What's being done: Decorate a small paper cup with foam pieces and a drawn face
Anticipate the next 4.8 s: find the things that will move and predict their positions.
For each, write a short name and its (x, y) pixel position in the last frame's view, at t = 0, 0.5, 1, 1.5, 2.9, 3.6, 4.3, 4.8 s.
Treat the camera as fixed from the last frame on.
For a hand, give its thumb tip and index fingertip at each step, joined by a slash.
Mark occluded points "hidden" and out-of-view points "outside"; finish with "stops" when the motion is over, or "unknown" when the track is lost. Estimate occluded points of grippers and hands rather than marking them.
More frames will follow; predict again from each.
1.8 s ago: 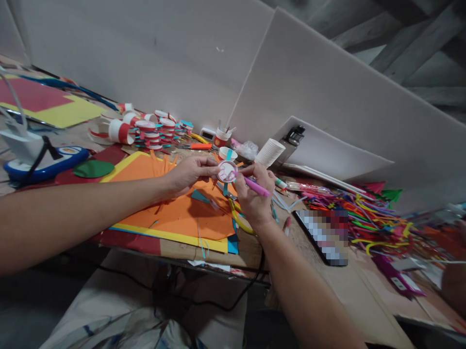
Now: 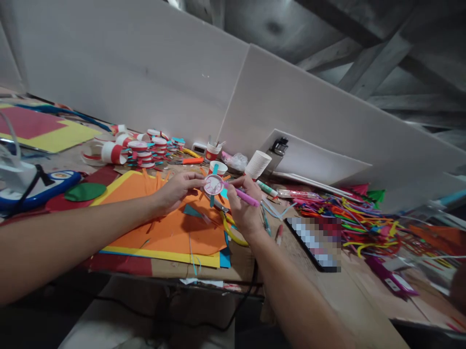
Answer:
pink marker: (243, 196) (238, 196) (235, 197) stops
right hand: (229, 185)/(229, 190) (225, 187)/(224, 189) (222, 189)/(222, 190) stops

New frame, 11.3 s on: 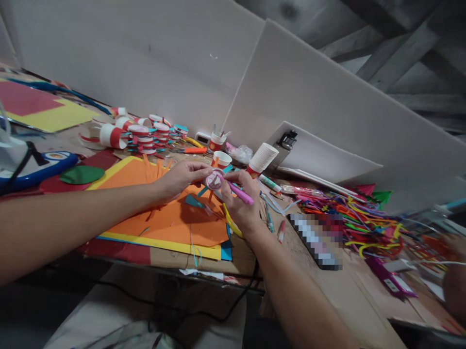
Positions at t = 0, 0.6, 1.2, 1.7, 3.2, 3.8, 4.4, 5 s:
pink marker: (238, 192) (253, 183) (245, 181) (240, 181) (259, 180) (241, 189) (236, 190) (236, 190)
left hand: (215, 171)/(218, 176) (211, 165)/(213, 169) (214, 165)/(218, 166) (215, 170)/(218, 176) (213, 173)/(214, 174) (216, 177)/(216, 177) (217, 180)/(216, 180) (218, 181)/(216, 181)
right hand: (224, 181)/(224, 182) (241, 169)/(237, 169) (231, 171)/(228, 168) (224, 177)/(229, 171) (253, 166)/(247, 166) (228, 177)/(226, 176) (223, 179)/(222, 178) (223, 180)/(221, 179)

